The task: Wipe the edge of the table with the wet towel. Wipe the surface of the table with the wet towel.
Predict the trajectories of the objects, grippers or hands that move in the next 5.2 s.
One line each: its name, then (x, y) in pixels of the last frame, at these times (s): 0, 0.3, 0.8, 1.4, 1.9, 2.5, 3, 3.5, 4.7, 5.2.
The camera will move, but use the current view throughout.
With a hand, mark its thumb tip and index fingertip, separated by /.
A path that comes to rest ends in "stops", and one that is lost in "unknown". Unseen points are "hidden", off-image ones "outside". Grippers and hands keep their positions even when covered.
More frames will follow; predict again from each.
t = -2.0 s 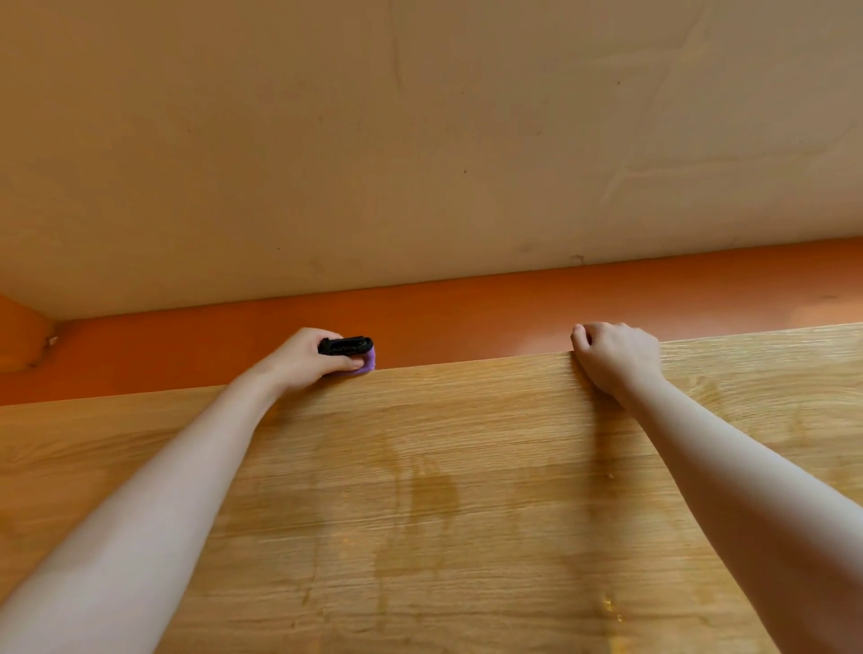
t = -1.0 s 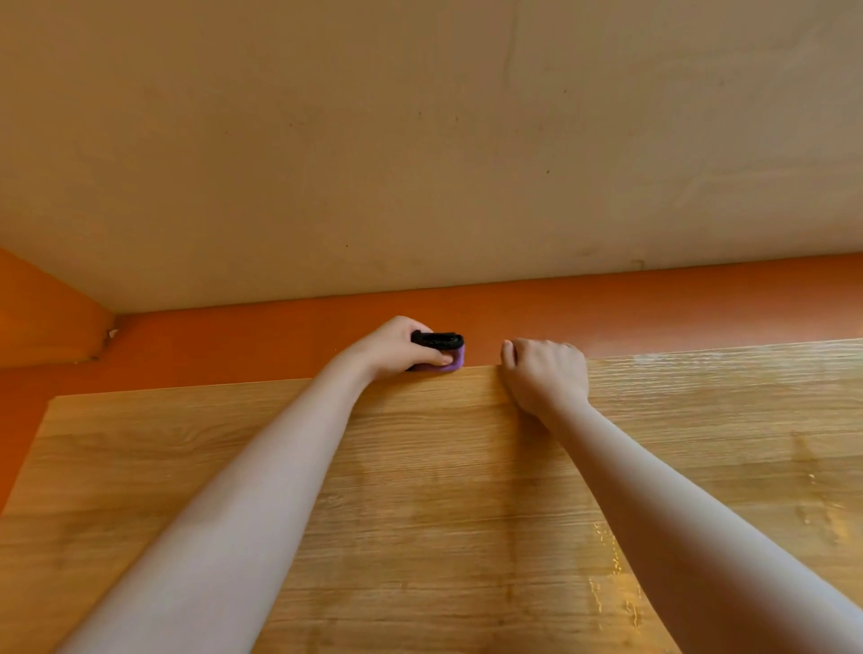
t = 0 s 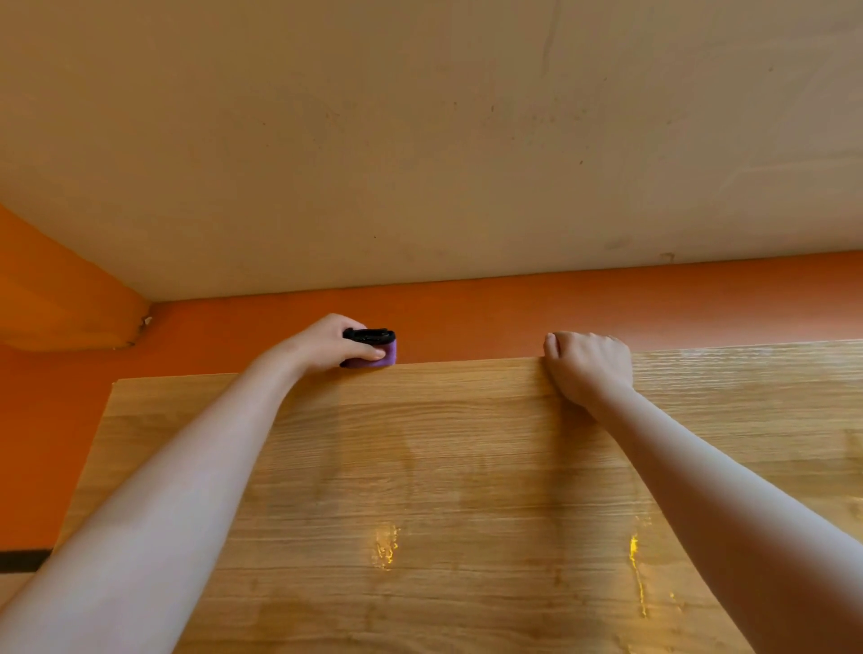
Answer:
purple and black folded towel: (372, 347) (367, 346) (282, 350) (241, 352) (149, 360) (89, 359) (57, 476) (113, 484) (132, 375) (120, 386)
left hand: (384, 354)/(378, 358) (376, 355)/(366, 361) (292, 358)/(287, 363) (247, 358)/(251, 359) (163, 366)/(154, 369) (99, 346)/(96, 349) (59, 486)/(66, 471) (119, 483)/(82, 456) (30, 600)/(51, 610) (38, 595)/(63, 611)
right hand: (554, 329)/(563, 358) (462, 337)/(462, 343) (391, 334)/(414, 373) (395, 333)/(414, 372) (396, 335)/(414, 371) (354, 344)/(351, 338) (16, 487)/(74, 461) (128, 469)/(128, 469) (140, 365)/(139, 367) (120, 375)/(125, 372)

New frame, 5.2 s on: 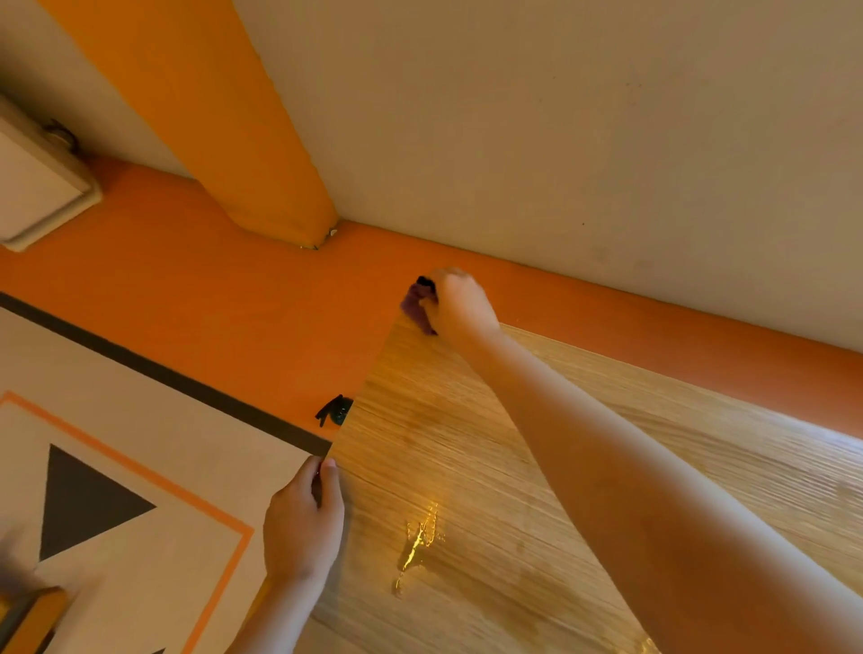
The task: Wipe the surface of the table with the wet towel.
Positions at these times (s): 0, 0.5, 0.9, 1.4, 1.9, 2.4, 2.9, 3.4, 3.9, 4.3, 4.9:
purple and black folded towel: (421, 303) (411, 311) (383, 369) (362, 400) (389, 387) (395, 394) (411, 346) (353, 414) (290, 533) (263, 634) (259, 594)
left hand: (331, 460)/(345, 484) (330, 460)/(342, 486) (330, 462)/(343, 490) (330, 462)/(345, 483) (328, 462)/(342, 488) (324, 458)/(338, 490) (290, 509)/(300, 508) (270, 635)/(251, 619) outside/(268, 628) outside outside
right hand: (428, 295)/(426, 292) (420, 305)/(408, 307) (390, 363)/(383, 365) (366, 395)/(359, 395) (392, 386)/(380, 390) (406, 389)/(397, 399) (423, 343)/(415, 356) (369, 408)/(360, 424) (297, 517)/(291, 519) (266, 623)/(258, 625) (254, 585)/(246, 566)

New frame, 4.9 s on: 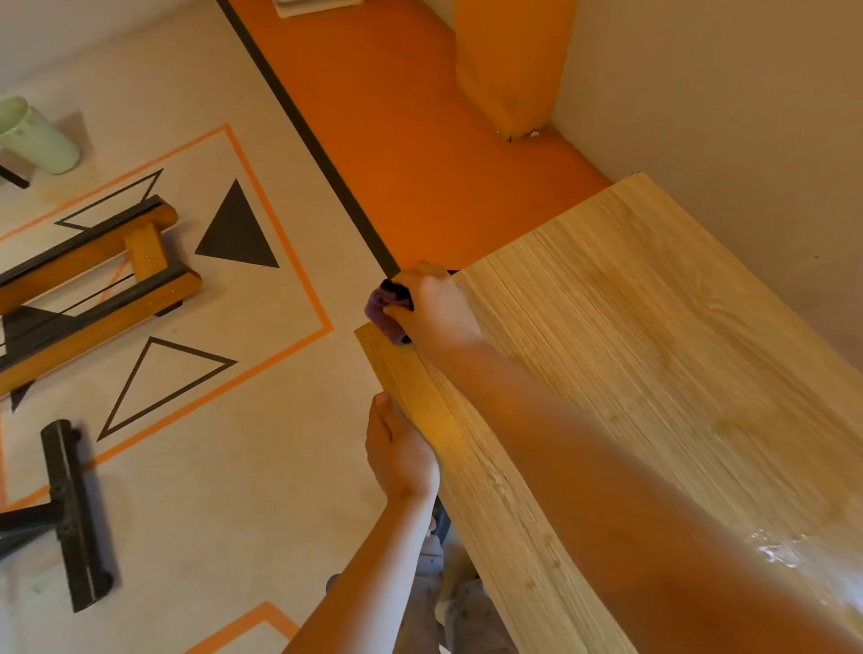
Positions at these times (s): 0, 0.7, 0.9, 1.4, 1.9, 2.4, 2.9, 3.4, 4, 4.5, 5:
purple and black folded towel: (390, 312) (397, 369) (454, 312) (531, 281) (603, 242) (648, 234) (614, 230) (665, 257) (692, 276) (752, 308) (678, 317)
left hand: (378, 403)/(412, 416) (404, 436)/(430, 453) (405, 432)/(432, 441) (406, 351)/(369, 322) (437, 309)/(425, 289) stops
right hand: (393, 301)/(391, 287) (399, 361)/(391, 359) (459, 309)/(454, 303) (539, 270)/(538, 263) (613, 236)/(608, 233) (658, 230)/(647, 226) (623, 229)/(610, 230) (665, 253)/(658, 246) (701, 273)/(698, 257) (766, 301)/(769, 293) (688, 310)/(697, 303)

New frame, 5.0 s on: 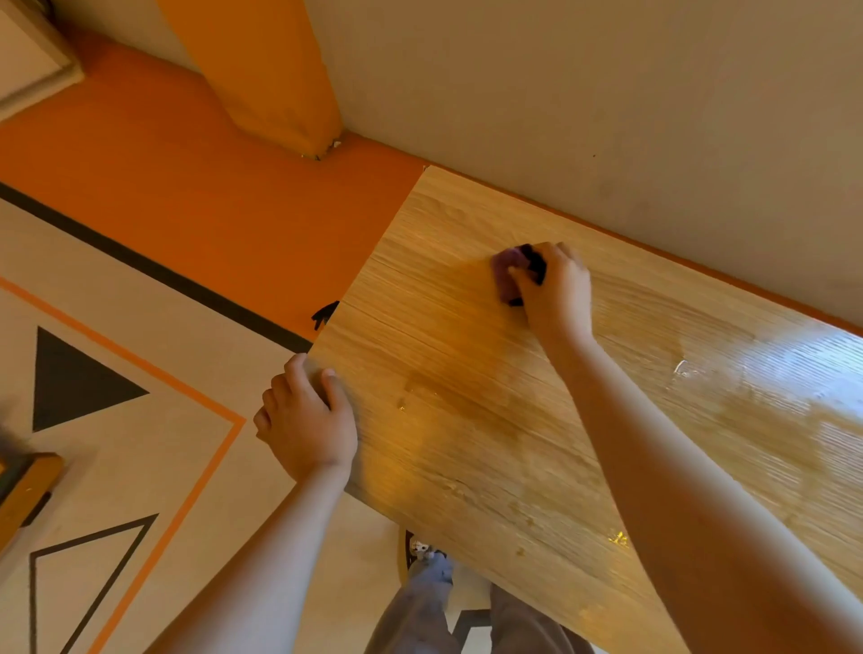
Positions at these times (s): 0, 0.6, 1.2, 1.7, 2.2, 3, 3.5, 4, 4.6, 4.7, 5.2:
purple and black folded towel: (516, 272) (458, 286) (396, 354) (381, 416) (416, 424) (421, 397) (453, 334) (507, 261) (524, 211) (558, 220) (537, 273)
left hand: (323, 373)/(303, 361) (323, 373)/(303, 360) (305, 404)/(283, 381) (307, 404)/(287, 384) (313, 400)/(285, 370) (364, 384)/(348, 351) (370, 385)/(347, 351) stops
right hand: (519, 264)/(523, 255) (465, 278)/(468, 263) (402, 347)/(394, 347) (385, 407)/(377, 415) (414, 419)/(407, 424) (420, 388)/(409, 374) (454, 327)/(449, 314) (511, 249)/(502, 250) (538, 203)/(529, 205) (571, 211)/(563, 207) (540, 264)/(536, 254)

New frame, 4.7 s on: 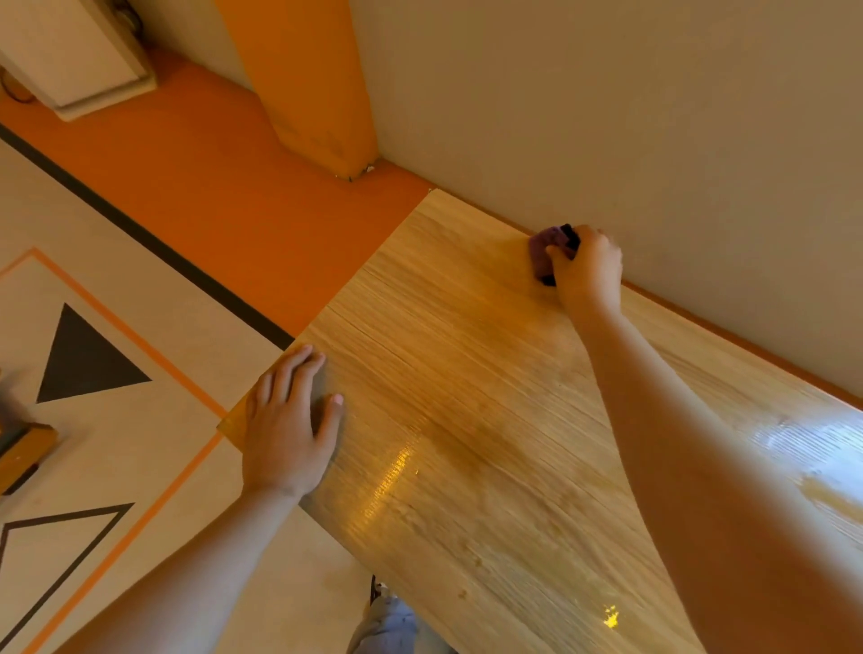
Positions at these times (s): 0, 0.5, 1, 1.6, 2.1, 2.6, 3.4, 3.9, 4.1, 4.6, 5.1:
purple and black folded towel: (553, 253) (523, 302) (578, 318) (509, 355) (526, 384) (451, 457) (432, 525) (403, 539) (479, 587) (482, 562) (430, 524)
left hand: (339, 393)/(324, 357) (337, 395)/(324, 358) (338, 395)/(325, 358) (336, 393)/(322, 358) (338, 393)/(325, 358) (336, 393)/(323, 358) (336, 394)/(324, 359) (342, 435)/(328, 379) (391, 483)/(388, 426) (398, 472)/(397, 428) (393, 474)/(397, 428)
right hand: (566, 246)/(559, 241) (526, 293)/(524, 284) (582, 308)/(578, 295) (513, 348)/(515, 332) (529, 375)/(533, 361) (450, 450)/(445, 429) (428, 514)/(434, 486) (402, 528)/(406, 506) (484, 582)/(494, 554) (484, 553)/(492, 528) (433, 510)/(444, 491)

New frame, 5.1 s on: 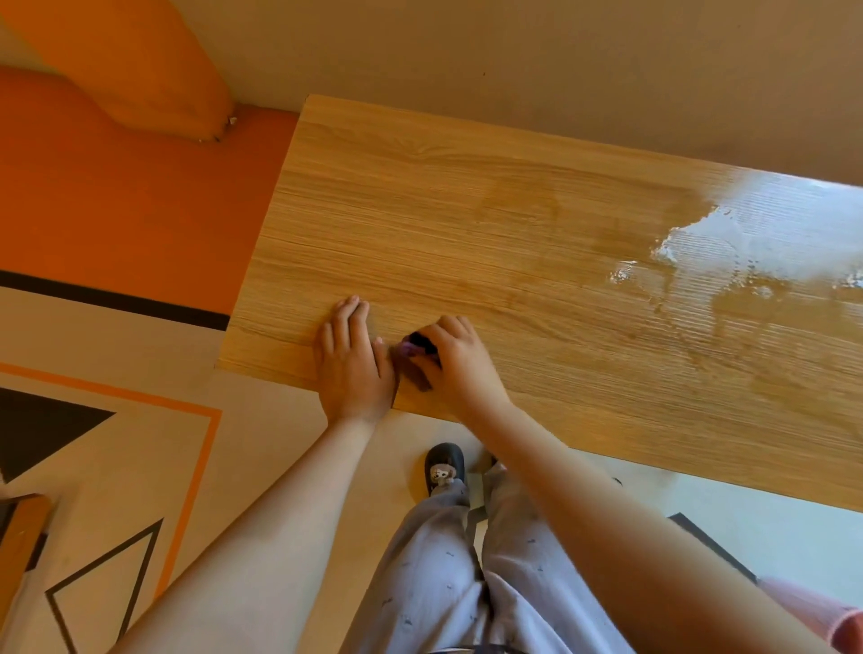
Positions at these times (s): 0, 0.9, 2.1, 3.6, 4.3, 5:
purple and black folded towel: (417, 359) (585, 250) (563, 176) (502, 137) (588, 140) (549, 370)
left hand: (375, 339)/(363, 308) (396, 268)/(378, 240) (395, 262)/(379, 240) (395, 263)/(379, 240) (470, 248)/(460, 220) (471, 247)/(460, 220)
right hand: (415, 347)/(418, 334) (583, 238)/(586, 230) (565, 165)/(570, 158) (510, 121)/(511, 116) (588, 132)/(587, 121) (542, 369)/(540, 345)

